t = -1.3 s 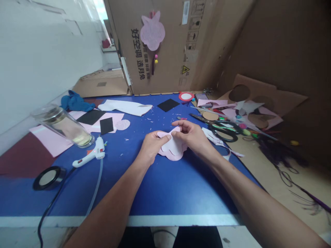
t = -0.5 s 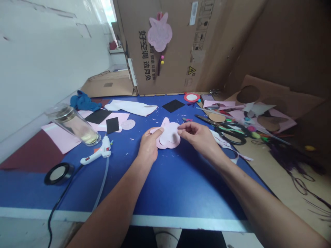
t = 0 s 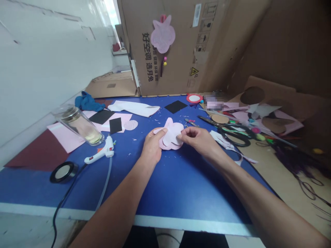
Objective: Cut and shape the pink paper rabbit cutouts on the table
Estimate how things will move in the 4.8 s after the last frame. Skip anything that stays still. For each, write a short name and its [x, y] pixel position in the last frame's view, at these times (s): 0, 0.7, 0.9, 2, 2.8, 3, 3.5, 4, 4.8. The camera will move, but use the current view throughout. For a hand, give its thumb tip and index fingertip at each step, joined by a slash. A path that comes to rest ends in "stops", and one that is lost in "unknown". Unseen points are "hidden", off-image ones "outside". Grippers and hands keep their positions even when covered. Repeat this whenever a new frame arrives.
small pale pink rabbit cutout: [173, 134] [179, 144] stops
large pink rabbit cutout: [168, 138] [178, 148] stops
left hand: [169, 128]/[164, 128] [180, 136]/[177, 137] [176, 132]/[176, 133] [177, 133]/[176, 133] [175, 134]/[174, 132] [176, 135]/[175, 132] [176, 134]/[175, 133] [176, 134]/[175, 133] [172, 129]/[172, 133]

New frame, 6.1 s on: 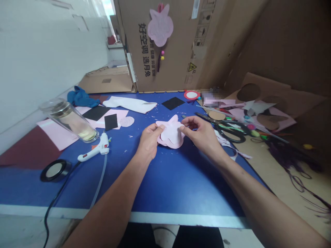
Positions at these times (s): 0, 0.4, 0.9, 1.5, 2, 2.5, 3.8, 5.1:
small pale pink rabbit cutout: [171, 132] [170, 131] [176, 129] [172, 133] [172, 133] [174, 130] [178, 126] [172, 127]
large pink rabbit cutout: [170, 137] [169, 136] [169, 136] [170, 138] [170, 139] [169, 137] [170, 138] [175, 149]

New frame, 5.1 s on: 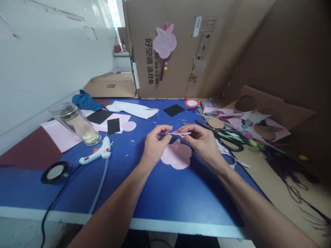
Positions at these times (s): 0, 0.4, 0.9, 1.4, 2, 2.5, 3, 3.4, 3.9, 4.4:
small pale pink rabbit cutout: [175, 134] [178, 129] [176, 129] [172, 131] [172, 129] [170, 129] [170, 128] [167, 127] [166, 131] [174, 129]
pink paper scrap with cut-out holes: [220, 112] [220, 112] [220, 112] [220, 112] [220, 112] [215, 110] [224, 116] [226, 122] stops
left hand: [171, 135]/[171, 129] [166, 128]/[171, 132] [172, 133]/[174, 136] [175, 135]/[174, 139] [173, 134]/[168, 137] [172, 133]/[166, 137] [171, 132]/[166, 136] [168, 132]/[165, 135] [167, 134]/[165, 138] [154, 120]/[158, 131]
right hand: [182, 135]/[181, 133] [188, 133]/[184, 133] [185, 136]/[180, 136] [184, 136]/[178, 137] [224, 112]/[218, 111] [223, 115]/[222, 111] [238, 115]/[234, 116] [190, 137]/[177, 120] [176, 133]/[170, 130] [181, 130]/[179, 130]

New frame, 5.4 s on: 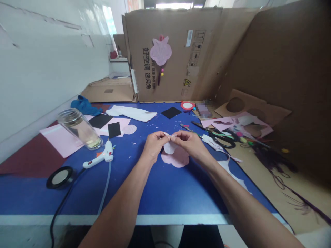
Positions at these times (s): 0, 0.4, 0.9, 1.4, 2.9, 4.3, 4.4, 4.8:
small pale pink rabbit cutout: [170, 145] [170, 146] [171, 146] [171, 148] [172, 148] [174, 134] [174, 135] [171, 132]
right hand: [171, 138]/[171, 139] [172, 137]/[173, 139] [172, 139]/[173, 140] [172, 140]/[173, 141] [172, 139]/[174, 141] [179, 137]/[177, 136] [177, 138]/[175, 137] [182, 131]/[183, 122]

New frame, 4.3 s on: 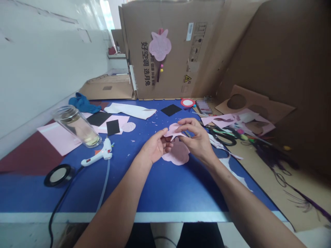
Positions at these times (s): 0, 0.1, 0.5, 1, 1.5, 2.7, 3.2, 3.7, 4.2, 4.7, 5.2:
small pale pink rabbit cutout: [173, 131] [173, 132] [171, 129] [172, 133] [163, 128] [164, 130] [158, 127] [155, 127] [158, 127] [151, 126] [149, 127]
black-handled scissors: hidden hidden hidden hidden hidden hidden [194, 138] [190, 136] [173, 145] [176, 134] [174, 141]
left hand: [168, 128]/[171, 134] [170, 131]/[171, 134] [170, 131]/[165, 134] [177, 138]/[174, 138] [169, 131]/[166, 131] [171, 131]/[167, 130] [165, 128]/[159, 127] [160, 127]/[156, 128] [163, 128]/[163, 126] [155, 125]/[153, 125] [153, 125]/[150, 124]
right hand: [179, 134]/[176, 133] [177, 136]/[174, 135] [182, 128]/[183, 119] [177, 134]/[178, 122] [177, 129]/[175, 132] [171, 137]/[173, 140] [197, 129]/[195, 127] [197, 143]/[194, 135] [173, 148]/[168, 145] [173, 140]/[173, 135] [170, 150]/[171, 142]

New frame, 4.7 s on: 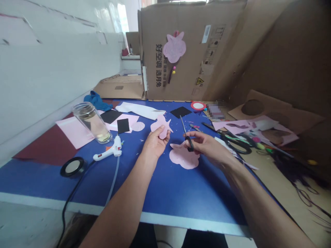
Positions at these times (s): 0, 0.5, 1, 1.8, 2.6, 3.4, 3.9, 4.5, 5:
black-handled scissors: [187, 136] [184, 143] [182, 143] stops
right hand: [184, 142]/[183, 137] [180, 152]/[180, 144] [183, 152]/[179, 147] stops

